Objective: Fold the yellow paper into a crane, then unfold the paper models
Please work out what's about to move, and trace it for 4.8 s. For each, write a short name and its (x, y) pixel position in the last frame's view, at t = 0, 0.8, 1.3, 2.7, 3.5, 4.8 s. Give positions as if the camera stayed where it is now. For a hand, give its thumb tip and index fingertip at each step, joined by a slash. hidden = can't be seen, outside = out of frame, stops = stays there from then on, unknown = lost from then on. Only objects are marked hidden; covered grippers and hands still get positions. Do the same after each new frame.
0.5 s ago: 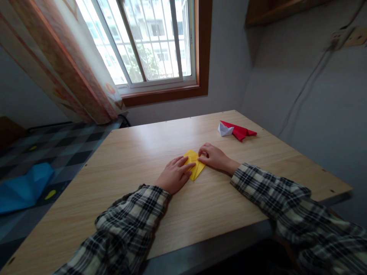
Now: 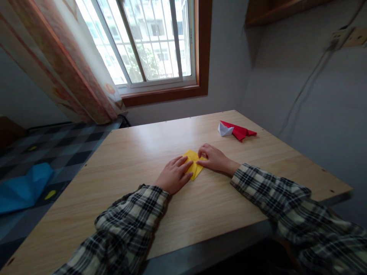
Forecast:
left hand: (193, 173)/(193, 163) (195, 176)/(192, 163) (195, 177)/(191, 162) (195, 177)/(192, 162) (180, 170)/(190, 160) (179, 160)/(183, 159)
right hand: (198, 162)/(199, 159) (195, 172)/(202, 170) (196, 164)/(204, 162) (198, 159)/(193, 158) (198, 162)/(195, 157) (199, 161)/(196, 156)

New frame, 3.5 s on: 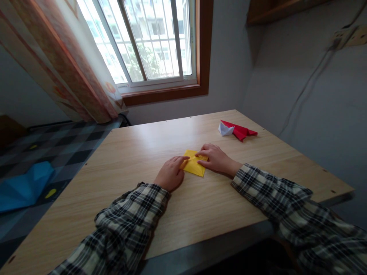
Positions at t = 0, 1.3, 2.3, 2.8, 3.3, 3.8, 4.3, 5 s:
left hand: (180, 170)/(189, 160) (178, 160)/(182, 158) (182, 166)/(186, 165) (183, 164)/(186, 162) (185, 167)/(186, 158) (184, 166)/(184, 164) (188, 170)/(185, 162) (193, 179)/(186, 163)

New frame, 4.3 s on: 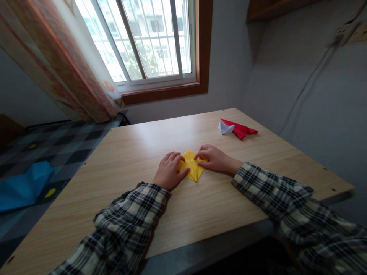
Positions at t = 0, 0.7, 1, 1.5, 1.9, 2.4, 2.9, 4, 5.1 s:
left hand: (188, 169)/(184, 161) (193, 178)/(185, 162) (192, 174)/(185, 162) (182, 164)/(184, 161) (182, 164)/(181, 162) (182, 164)/(181, 158) (185, 164)/(187, 159) (184, 164)/(182, 157) (183, 167)/(186, 157)

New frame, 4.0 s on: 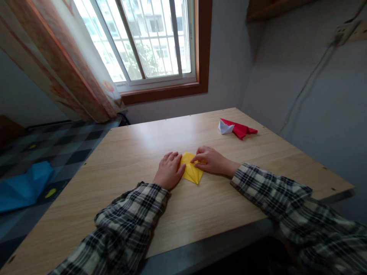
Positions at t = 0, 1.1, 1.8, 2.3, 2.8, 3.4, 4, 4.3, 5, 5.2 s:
left hand: (184, 164)/(182, 157) (183, 167)/(186, 157) (185, 166)/(189, 165) (186, 170)/(191, 168) (189, 175)/(193, 175) (187, 179)/(193, 172) (186, 177)/(192, 172) (186, 177)/(193, 172) (185, 176)/(191, 171) (184, 171)/(187, 169)
right hand: (195, 165)/(192, 163) (196, 163)/(192, 159) (195, 164)/(192, 163) (198, 163)/(193, 164) (196, 162)/(192, 164) (196, 164)/(190, 163) (202, 159)/(195, 163) (201, 160)/(195, 164) (202, 158)/(200, 163) (202, 159)/(199, 162)

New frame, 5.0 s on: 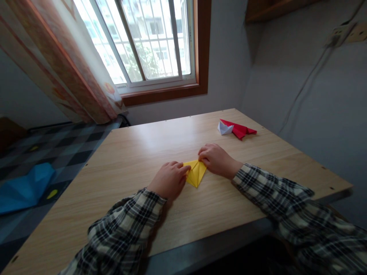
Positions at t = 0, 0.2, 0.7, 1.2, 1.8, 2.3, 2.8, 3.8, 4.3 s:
left hand: (185, 176)/(191, 172) (184, 171)/(187, 169) (182, 167)/(186, 163) (183, 165)/(184, 163) (183, 168)/(188, 163) (188, 170)/(188, 161) (187, 169)/(187, 159) (189, 168)/(183, 168) (192, 174)/(187, 168)
right hand: (201, 159)/(200, 164) (202, 159)/(199, 163) (199, 160)/(198, 163) (199, 159)/(199, 160) (199, 159)/(193, 160) (195, 158)/(194, 160) (196, 153)/(199, 162) (200, 158)/(198, 157) (202, 157)/(199, 156)

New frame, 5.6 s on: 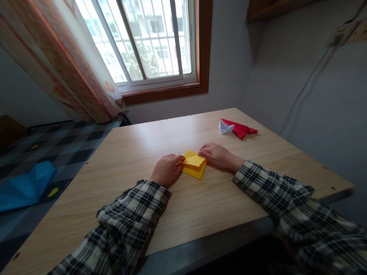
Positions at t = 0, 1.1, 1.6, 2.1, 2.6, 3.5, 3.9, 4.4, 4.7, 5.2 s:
left hand: (181, 165)/(185, 163) (182, 159)/(183, 162) (179, 162)/(184, 156) (178, 162)/(183, 157) (179, 153)/(184, 154) (186, 162)/(188, 155) (188, 165)/(189, 156) (183, 163)/(188, 155) stops
right hand: (198, 153)/(199, 159) (203, 155)/(201, 158) (203, 153)/(203, 157) (200, 155)/(201, 159) (202, 153)/(201, 156) (201, 155)/(199, 157) (200, 156)/(197, 158) (199, 157)/(198, 160) (199, 148)/(198, 158) (200, 161)/(196, 162)

